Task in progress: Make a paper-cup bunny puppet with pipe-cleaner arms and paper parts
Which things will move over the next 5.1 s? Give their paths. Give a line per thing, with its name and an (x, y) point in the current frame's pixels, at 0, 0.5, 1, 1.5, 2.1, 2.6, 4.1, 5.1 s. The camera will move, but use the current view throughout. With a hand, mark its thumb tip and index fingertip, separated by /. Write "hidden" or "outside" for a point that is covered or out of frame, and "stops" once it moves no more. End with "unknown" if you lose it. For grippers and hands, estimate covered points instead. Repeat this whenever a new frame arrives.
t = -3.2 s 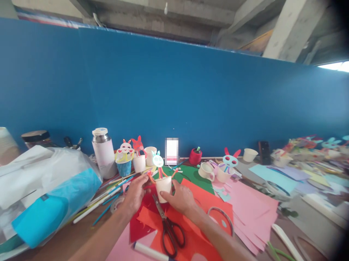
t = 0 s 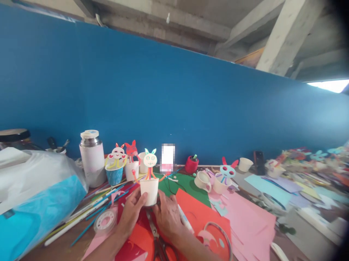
white paper-cup bunny puppet with mint ears: (149, 186) (150, 185) (150, 184) (150, 184) (151, 185) (153, 185) (143, 169) (143, 171)
left hand: (148, 194)/(147, 182) (150, 195)/(147, 181) (150, 196)/(147, 181) (150, 197)/(148, 181) (151, 197)/(150, 182) (152, 197)/(151, 183) (154, 209)/(153, 214) (153, 206)/(152, 214)
right hand: (158, 205)/(156, 191) (158, 206)/(156, 190) (154, 208)/(157, 189) (155, 204)/(155, 197) (153, 203)/(155, 197) (153, 199)/(156, 189) (144, 182)/(147, 173) (144, 183)/(147, 174)

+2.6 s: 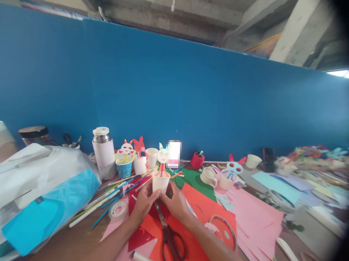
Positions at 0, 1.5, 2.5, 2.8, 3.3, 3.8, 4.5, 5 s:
white paper-cup bunny puppet with mint ears: (160, 179) (151, 164) stops
left hand: (160, 190)/(158, 177) (162, 201)/(161, 206) (161, 199)/(160, 206) stops
right hand: (161, 192)/(163, 183) (152, 176)/(155, 168) (151, 178)/(154, 168) (151, 178)/(155, 169) (152, 177)/(156, 168) (152, 177)/(156, 170) (152, 177)/(158, 168) (152, 176)/(158, 167)

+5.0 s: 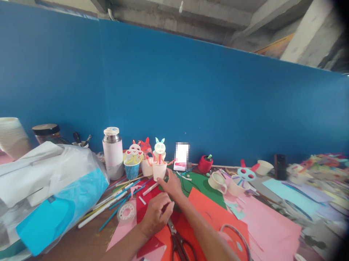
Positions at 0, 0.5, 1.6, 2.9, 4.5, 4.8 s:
white paper-cup bunny puppet with mint ears: (159, 167) (160, 167) (154, 169) (144, 175) stops
left hand: (171, 203)/(169, 212) (171, 203)/(169, 212) (184, 226)/(181, 236) (184, 219)/(181, 234) unknown
right hand: (159, 179)/(165, 169) (160, 179)/(165, 170) (154, 184)/(158, 172) (148, 189)/(154, 175) (168, 163)/(166, 166) (174, 170)/(172, 174)

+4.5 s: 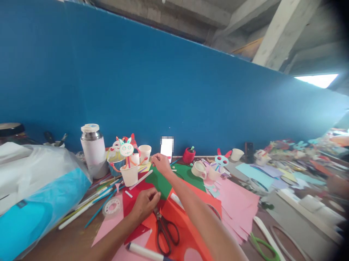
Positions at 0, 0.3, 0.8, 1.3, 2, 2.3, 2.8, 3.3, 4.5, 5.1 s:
cream lid cup with handle: (198, 170) (198, 170) (198, 170) (198, 169) (201, 171) (198, 173) (206, 166) (197, 172) stops
right hand: (153, 157)/(151, 160) (159, 163)/(157, 167) (200, 173)/(204, 169) (204, 175)/(204, 177) (207, 174)/(207, 176) (204, 176)/(204, 179) (212, 171)/(212, 173) (203, 177)/(203, 179) (203, 177)/(204, 175) (203, 177)/(204, 175)

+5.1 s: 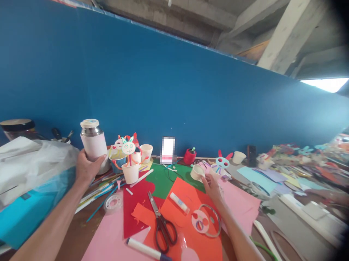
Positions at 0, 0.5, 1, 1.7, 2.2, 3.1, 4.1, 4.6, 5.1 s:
pale pink thermos flask: (95, 147) (83, 131) (167, 185) (164, 193) (165, 189) (164, 189) (165, 189) (164, 189) (163, 186)
left hand: (106, 155)/(91, 150) (98, 147)/(79, 136) (166, 197)/(166, 172) (160, 203)/(168, 181) (162, 199)/(165, 178) (165, 200)/(165, 179) (166, 200)/(165, 179) (163, 198)/(164, 179) (162, 197)/(163, 177)
right hand: (203, 178)/(204, 176) (202, 178)/(204, 176) (207, 174)/(207, 171) (197, 186)/(191, 166) (195, 178)/(195, 165) (196, 177)/(194, 169) (195, 178)/(193, 171) (199, 175)/(199, 165) (197, 175)/(204, 166)

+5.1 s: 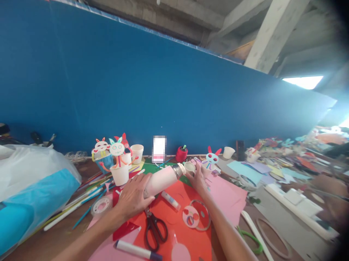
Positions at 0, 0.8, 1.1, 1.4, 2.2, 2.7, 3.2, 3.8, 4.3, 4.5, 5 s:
pale pink thermos flask: (153, 186) (151, 182) (150, 182) (149, 182) (149, 182) (149, 182) (149, 182) (149, 182) (150, 181) (150, 181) (150, 174)
cream lid cup with handle: (189, 169) (178, 186) (178, 187) (177, 187) (177, 187) (177, 187) (177, 188) hidden hidden hidden hidden
left hand: (151, 196)/(152, 176) (146, 193)/(153, 173) (141, 192)/(151, 174) (139, 191)/(151, 173) unknown
right hand: (187, 172)/(194, 162) (180, 190)/(181, 170) (181, 190)/(181, 170) (180, 191)/(181, 169) (180, 190)/(181, 170) (180, 191)/(180, 170) (183, 184)/(186, 164) (159, 189)/(155, 169) (158, 187)/(154, 172) (158, 187)/(155, 172) (161, 184)/(161, 167)

